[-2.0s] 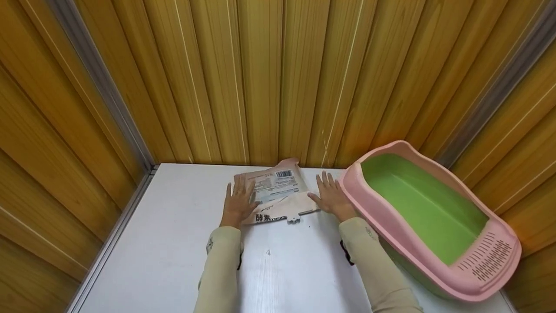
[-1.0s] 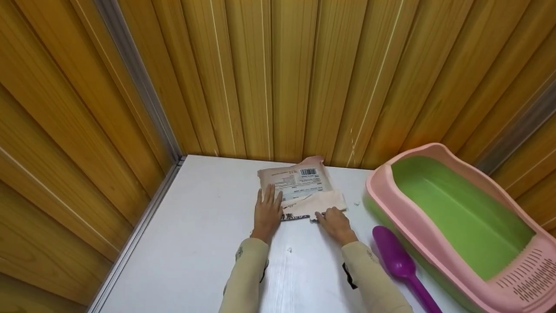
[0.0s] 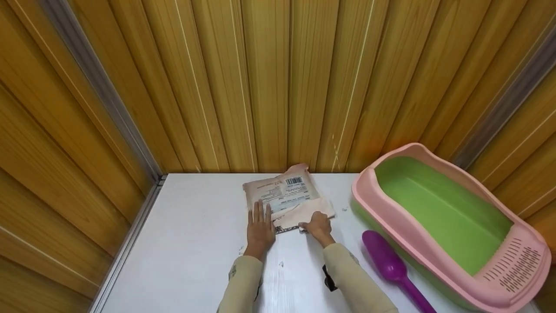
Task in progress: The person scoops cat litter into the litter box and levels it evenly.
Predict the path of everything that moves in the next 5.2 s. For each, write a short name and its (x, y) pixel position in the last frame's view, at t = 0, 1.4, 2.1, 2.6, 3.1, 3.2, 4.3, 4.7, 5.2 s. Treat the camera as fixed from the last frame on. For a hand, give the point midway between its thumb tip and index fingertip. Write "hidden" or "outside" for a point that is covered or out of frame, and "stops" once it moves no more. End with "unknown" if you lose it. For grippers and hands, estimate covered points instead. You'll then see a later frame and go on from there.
pink cat litter bag: (286, 198) (286, 200) (286, 200) (286, 200) (286, 200) (285, 199) (288, 206) (289, 214) (289, 219)
white bag sealing clip: (301, 225) (306, 228) (318, 243) (322, 249) (321, 252) (321, 251) (359, 280) stops
left hand: (276, 214) (275, 216) (275, 216) (275, 215) (274, 215) (274, 215) (285, 240) (290, 250) (279, 246)
right hand: (310, 226) (311, 230) (327, 241) (334, 244) (326, 245) (330, 243) (348, 221) (334, 229) (332, 249)

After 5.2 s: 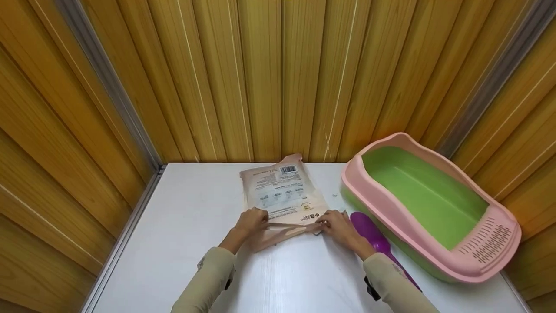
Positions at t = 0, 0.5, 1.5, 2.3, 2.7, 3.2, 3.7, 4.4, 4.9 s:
right hand: (322, 229) (325, 236) (321, 237) (319, 227) (314, 225) (311, 226) (309, 230) (304, 234) unknown

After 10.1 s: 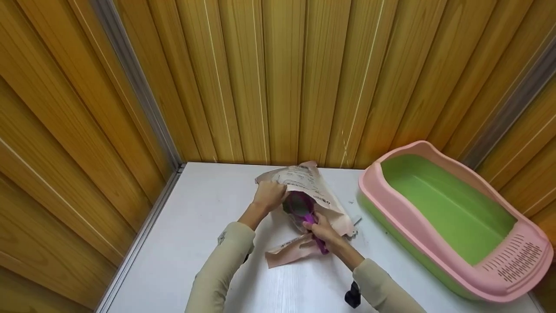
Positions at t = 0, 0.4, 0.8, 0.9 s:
purple plastic scoop: (308, 217) (329, 230) (360, 226) (367, 222)
right hand: (309, 222) (336, 239) (368, 237) (377, 233)

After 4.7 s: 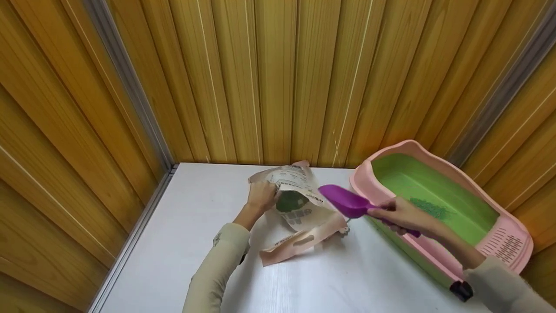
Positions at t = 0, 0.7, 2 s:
purple plastic scoop: (361, 209) (309, 217) (306, 223)
right hand: (379, 221) (311, 226) (313, 237)

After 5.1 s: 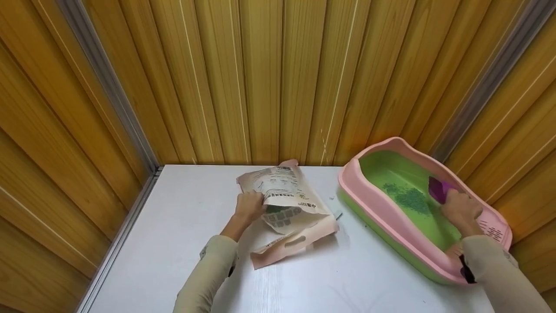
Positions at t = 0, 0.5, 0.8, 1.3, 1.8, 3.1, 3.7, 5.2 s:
purple plastic scoop: (446, 194) (429, 185) (394, 184) (330, 229) (299, 226) (292, 225) (308, 235) (394, 180)
left hand: (266, 207) (267, 207) (270, 198) (270, 195) (271, 194) (264, 199) (265, 198) (266, 203)
right hand: (451, 209) (430, 190) (399, 191) (346, 233) (309, 230) (293, 236) (316, 251) (400, 191)

